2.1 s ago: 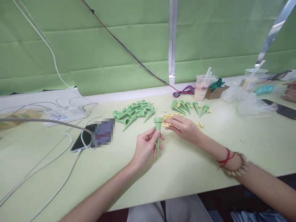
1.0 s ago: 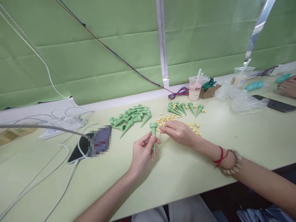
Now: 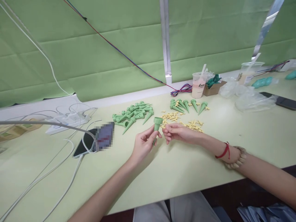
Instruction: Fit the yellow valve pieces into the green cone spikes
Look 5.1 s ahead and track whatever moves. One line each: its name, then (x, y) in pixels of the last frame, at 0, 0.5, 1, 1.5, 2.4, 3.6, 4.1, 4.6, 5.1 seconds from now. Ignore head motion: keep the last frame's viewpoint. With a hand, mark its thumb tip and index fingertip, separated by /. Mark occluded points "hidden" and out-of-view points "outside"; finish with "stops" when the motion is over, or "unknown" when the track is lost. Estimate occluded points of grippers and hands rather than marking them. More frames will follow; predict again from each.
green cone spike: (157, 125) (156, 127) (152, 129) (148, 125) (149, 129) stops
yellow cross-shaped valve piece: (164, 126) (162, 126) (158, 124) (153, 127) (153, 130) (153, 131) (155, 129) (153, 131) (157, 128)
left hand: (160, 131)/(162, 134) (159, 130)/(162, 129) (157, 131)/(158, 129) (150, 129)/(153, 128) (153, 133)/(154, 136) (150, 134)/(151, 132) (154, 132)/(154, 138) (152, 133)/(152, 135) (155, 133)/(155, 138)
right hand: (164, 128)/(168, 135) (166, 128)/(163, 124) (160, 127)/(161, 128) (153, 127)/(159, 132) (153, 130)/(160, 136) (152, 130)/(160, 133) (155, 131)/(158, 134) (152, 125)/(159, 134) (156, 130)/(159, 132)

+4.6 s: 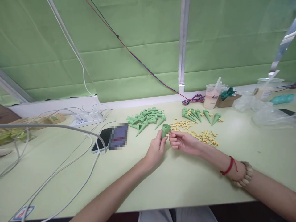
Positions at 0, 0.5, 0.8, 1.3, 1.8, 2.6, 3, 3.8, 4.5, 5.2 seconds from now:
left hand: (167, 137)/(166, 138) (172, 137)/(170, 142) (171, 139)/(168, 143) (169, 138)/(168, 141) (169, 135)/(173, 137) (170, 139)/(169, 139) (169, 136)/(171, 134) (169, 137)/(170, 135) (170, 137)/(171, 137) (169, 140)/(167, 139)
right hand: (169, 129)/(175, 139) (172, 134)/(173, 137) (172, 135)/(176, 142) (170, 131)/(176, 141) (171, 134)/(171, 134) (169, 133)/(175, 139) (171, 133)/(173, 136) (171, 130)/(177, 140) (173, 134)/(168, 133) (170, 133)/(175, 143)

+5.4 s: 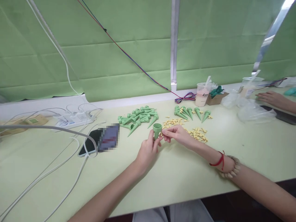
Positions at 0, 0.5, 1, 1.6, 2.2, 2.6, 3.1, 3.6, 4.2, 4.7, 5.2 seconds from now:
green cone spike: (157, 131) (154, 132) (157, 132) (158, 132) (161, 133) (158, 132) (152, 133) (150, 131) (150, 131) (150, 131) (152, 129)
yellow cross-shaped valve piece: (161, 134) (158, 130) (161, 131) (162, 130) (165, 133) (163, 131) (154, 130) (152, 128) (152, 128) (153, 129) (157, 129)
small yellow valve screw: hidden hidden (179, 123) (167, 130) (169, 133) (167, 132) (166, 127) (168, 129) (167, 133) (165, 127) (165, 125)
left hand: (161, 138)/(159, 138) (159, 131)/(158, 136) (162, 133)/(162, 135) (162, 134)/(165, 135) (165, 136)/(168, 138) (161, 133)/(165, 136) (154, 131)/(157, 134) (151, 130)/(154, 132) (151, 130)/(154, 132) (152, 130)/(155, 131) (157, 131)/(159, 131)
right hand: (161, 131)/(165, 141) (183, 125)/(183, 124) (181, 125)/(178, 124) (164, 133)/(163, 128) (163, 138)/(164, 133) (164, 136)/(163, 131) (169, 123)/(164, 124) (163, 134)/(161, 126) (163, 141)/(159, 129) (167, 125)/(163, 120) (166, 124)/(162, 120)

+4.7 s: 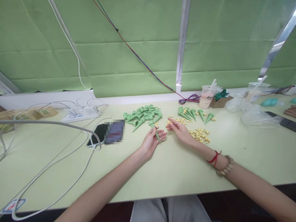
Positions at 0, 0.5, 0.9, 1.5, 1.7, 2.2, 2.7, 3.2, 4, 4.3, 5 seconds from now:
green cone spike: (154, 128) (156, 126) (156, 127) (159, 127) stops
yellow cross-shaped valve piece: (157, 126) (161, 126) (161, 126) (164, 128) stops
left hand: (156, 127)/(159, 129) (161, 128)/(162, 128) (163, 129)/(163, 128) (164, 131)/(165, 131) (164, 131)/(164, 131) (166, 133)/(165, 133) (165, 132)/(166, 130) (166, 133)/(166, 131) (161, 128)/(162, 135) (163, 130)/(165, 133) (163, 130)/(164, 135)
right hand: (170, 124)/(167, 119) (170, 122)/(166, 118) (168, 126)/(168, 119) (167, 129)/(167, 118) (166, 128)/(166, 118) (167, 129)/(166, 131) (166, 130)/(166, 128) (167, 129)/(167, 128) (167, 132)/(169, 133) (168, 131)/(173, 139) (168, 127)/(167, 135)

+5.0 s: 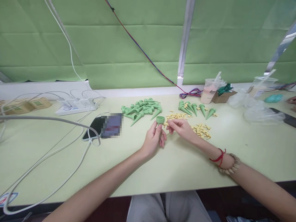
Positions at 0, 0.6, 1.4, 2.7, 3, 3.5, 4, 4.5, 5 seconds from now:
right hand: (167, 121)/(167, 130) (166, 123)/(166, 125) (167, 124)/(172, 131) (163, 127)/(161, 127) (164, 128)/(163, 131) (163, 125)/(167, 132) (163, 127)/(164, 131) (164, 126)/(169, 133) (165, 127)/(166, 132)

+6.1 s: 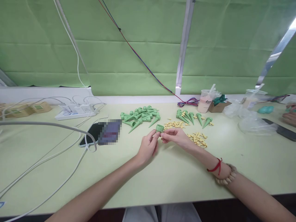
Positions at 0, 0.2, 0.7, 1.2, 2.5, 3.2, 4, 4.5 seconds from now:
green cone spike: (159, 130) (159, 130) (159, 130) (158, 130) (214, 121) (205, 119) stops
yellow cross-shaped valve piece: (161, 134) (161, 134) (163, 135) (161, 134) hidden hidden (208, 123) (208, 123)
green cone spike: (155, 120) (155, 120) (155, 120) (155, 120) (155, 120) (155, 120) (160, 124) (158, 127)
green spike with yellow valve: (207, 122) (207, 122) (207, 122) (207, 122) (207, 122) (201, 119) hidden hidden
left hand: (160, 133)/(157, 141) (159, 132)/(157, 141) (160, 134)/(156, 141) (160, 133)/(160, 140) (149, 131)/(147, 125) (155, 136)/(155, 131) stops
right hand: (162, 135)/(161, 137) (161, 139)/(162, 136) (161, 137)/(161, 139) (160, 137)/(161, 137) (217, 119)/(219, 123) (206, 119)/(210, 118) (173, 135)/(171, 124) (174, 132)/(175, 123)

